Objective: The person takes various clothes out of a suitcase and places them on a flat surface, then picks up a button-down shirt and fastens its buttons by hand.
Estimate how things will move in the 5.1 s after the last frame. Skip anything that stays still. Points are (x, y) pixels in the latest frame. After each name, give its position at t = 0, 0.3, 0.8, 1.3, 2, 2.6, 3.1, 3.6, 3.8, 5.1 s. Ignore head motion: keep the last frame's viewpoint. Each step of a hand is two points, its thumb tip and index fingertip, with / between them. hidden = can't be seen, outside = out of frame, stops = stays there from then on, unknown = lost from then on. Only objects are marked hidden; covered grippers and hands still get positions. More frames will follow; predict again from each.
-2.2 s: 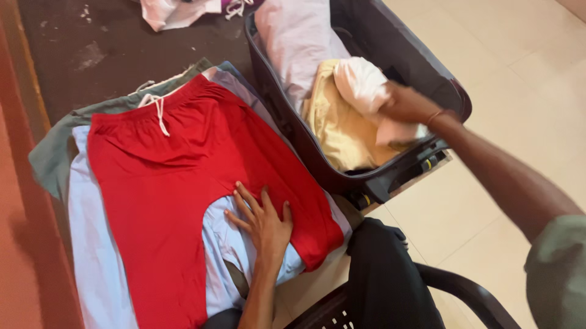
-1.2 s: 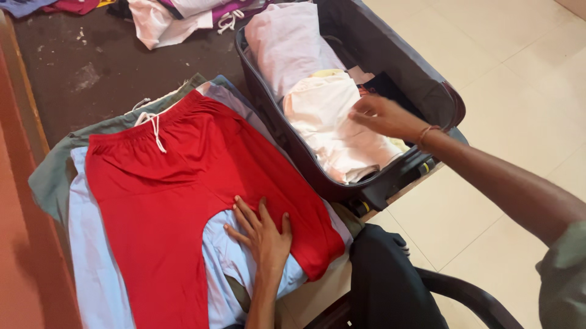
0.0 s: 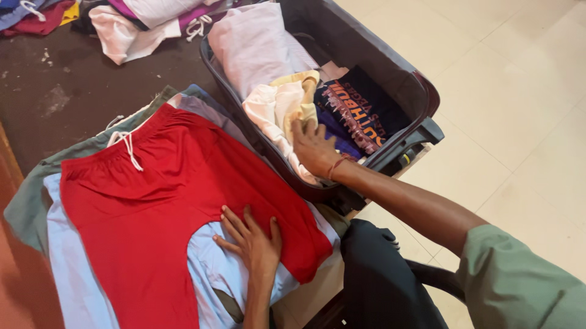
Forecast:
cream folded garment: (277, 119) (284, 122) (341, 102) (350, 111) (316, 109) stops
yellow folded garment: (303, 102) (313, 101) (352, 43) (352, 71) (362, 90) stops
pale pink folded garment: (255, 46) (255, 46) (255, 46) (255, 46) (255, 46) (266, 79) (382, 69) (363, 105) (363, 93) (363, 93)
pink striped shirt: hidden hidden hidden hidden hidden hidden (272, 69) (272, 69) (272, 61) (293, 40)
left hand: (273, 220)/(243, 207) (275, 219)/(245, 206) (278, 225)/(249, 209) stops
right hand: (304, 147)/(300, 122) (306, 151)/(328, 110) (360, 92)/(356, 58) (375, 105)/(369, 71) (252, 94)/(292, 54) (273, 70)/(281, 65) (356, 85)/(375, 50) (324, 79)/(326, 37) (261, 109)/(242, 82) (302, 62)/(292, 45)

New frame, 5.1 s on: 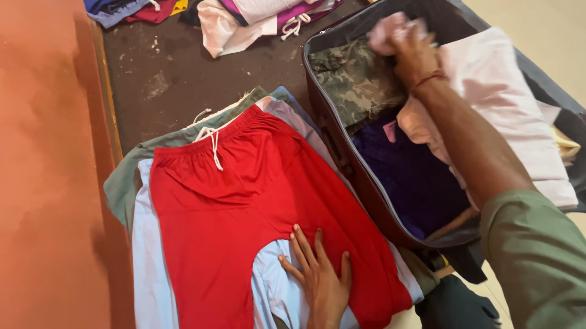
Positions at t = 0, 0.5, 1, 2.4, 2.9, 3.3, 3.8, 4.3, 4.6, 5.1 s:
pink striped shirt: (394, 35) (419, 43) (421, 48) stops
camouflage cargo pants: (355, 80) (355, 80) (362, 62) outside outside outside (302, 218) (282, 193) (281, 184) (292, 182)
left hand: (347, 255)/(317, 231) (347, 255)/(317, 231) (349, 253)/(318, 230) outside outside outside (225, 217)/(255, 184) (253, 237)/(235, 221) (288, 247)/(254, 238) (304, 245)/(256, 240)
right hand: (399, 61)/(391, 40) (399, 54)/(412, 44) (365, 56)/(367, 36) outside outside outside (338, 255)/(340, 214) (333, 226)/(342, 196) (332, 231)/(345, 195) (289, 161)/(313, 137)

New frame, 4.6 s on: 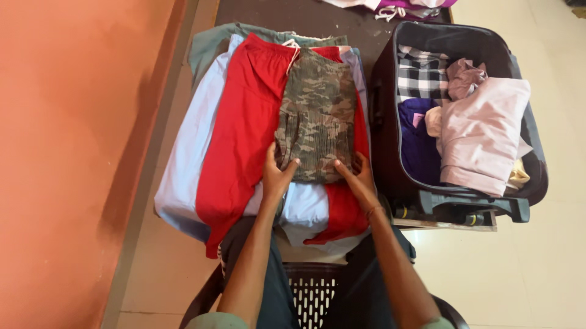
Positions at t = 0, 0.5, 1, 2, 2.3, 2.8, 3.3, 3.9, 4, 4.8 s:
camouflage cargo pants: (317, 117) (322, 122) (325, 119) (315, 125) (320, 160) (324, 165) (319, 151) (315, 153) (314, 154) (319, 164)
left hand: (298, 160)/(274, 142) (312, 163)/(279, 141) (307, 155)/(282, 126) (309, 192)/(305, 167) (297, 245)/(302, 233) (306, 237)/(304, 211) (324, 220)/(313, 177) (306, 247)/(304, 238) (313, 250)/(309, 245) (351, 245)/(338, 223)
right hand: (338, 164)/(355, 152) (332, 106)/(354, 103) (342, 87)/(361, 79) (338, 199)/(340, 185) (341, 255)/(339, 245) (328, 262)/(332, 245) (323, 242)/(332, 230) (328, 258)/(325, 251) (328, 261)/(324, 255) (348, 174)/(351, 164)

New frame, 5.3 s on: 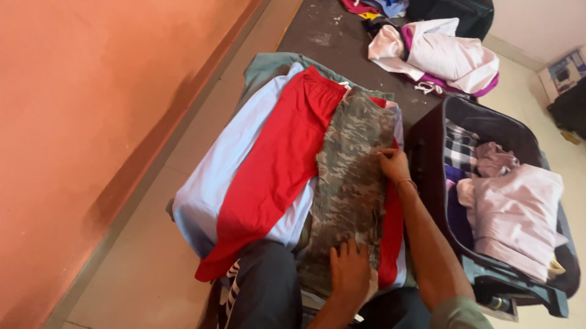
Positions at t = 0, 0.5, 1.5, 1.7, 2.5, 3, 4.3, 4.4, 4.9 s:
camouflage cargo pants: (351, 183) (357, 176) (333, 158) (331, 153) (324, 154) (324, 153) (304, 143) stops
left hand: (372, 271)/(364, 251) (384, 264)/(366, 244) (252, 198)/(248, 189) (245, 195)/(240, 185) (258, 199)/(242, 183) (256, 211)/(244, 185) (218, 213)/(205, 195) (227, 219)/(213, 213) (189, 227)/(189, 215)
right hand: (380, 152)/(382, 150) (385, 129)/(386, 118) (292, 101)/(303, 71) (278, 98)/(291, 69) (292, 217)/(297, 198) (291, 266)/(285, 246) (284, 263)/(283, 250) (285, 263)/(283, 251) (286, 264)/(286, 257)

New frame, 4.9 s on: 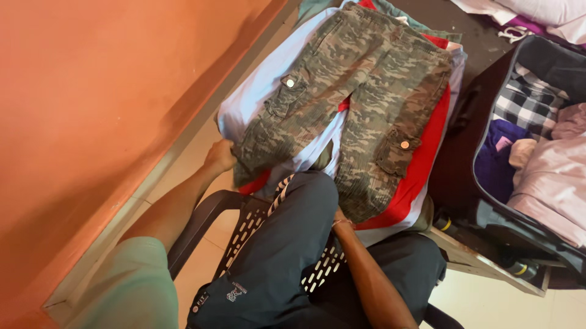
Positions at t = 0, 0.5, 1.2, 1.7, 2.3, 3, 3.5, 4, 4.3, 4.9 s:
camouflage cargo pants: (348, 99) (351, 100) (355, 103) (366, 95) stops
left hand: (233, 157)/(234, 148) (240, 164)/(236, 157) (278, 98)/(277, 82) (315, 74)/(316, 52) (338, 33)/(349, 18) (341, 23)/(350, 23) (349, 30)/(347, 33) (350, 35)/(351, 31) (348, 38)/(349, 32) (346, 47)/(352, 28)
right hand: (314, 209)/(315, 203) (309, 204)/(311, 202) (302, 204)/(303, 204) (320, 127)/(313, 127) (350, 22)/(354, 19) (350, 22)/(354, 24) (343, 31)/(346, 31) (325, 54)/(327, 50) (322, 59)/(325, 57) (317, 98)/(328, 74)

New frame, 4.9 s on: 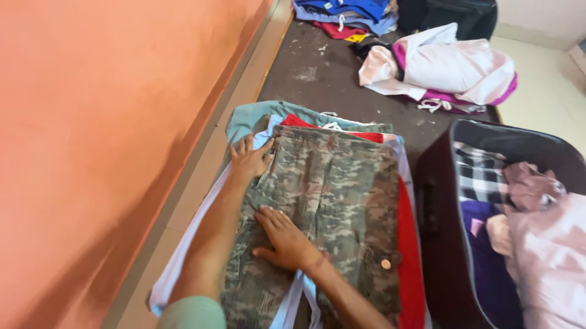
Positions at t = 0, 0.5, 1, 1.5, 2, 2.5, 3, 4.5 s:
left hand: (273, 160)/(272, 140) (374, 181)/(375, 155) (379, 168)/(382, 158) (376, 171)/(383, 164) (377, 175)/(387, 164) (378, 176)/(387, 163) (379, 174)/(384, 162) (293, 291)/(273, 258)
right hand: (256, 248)/(260, 212) (311, 283)/(316, 252) (336, 250)/(328, 251) (389, 171)/(391, 162) (389, 170)/(391, 167) (391, 179)/(389, 174) (396, 200)/(391, 193) (385, 308)/(404, 278)

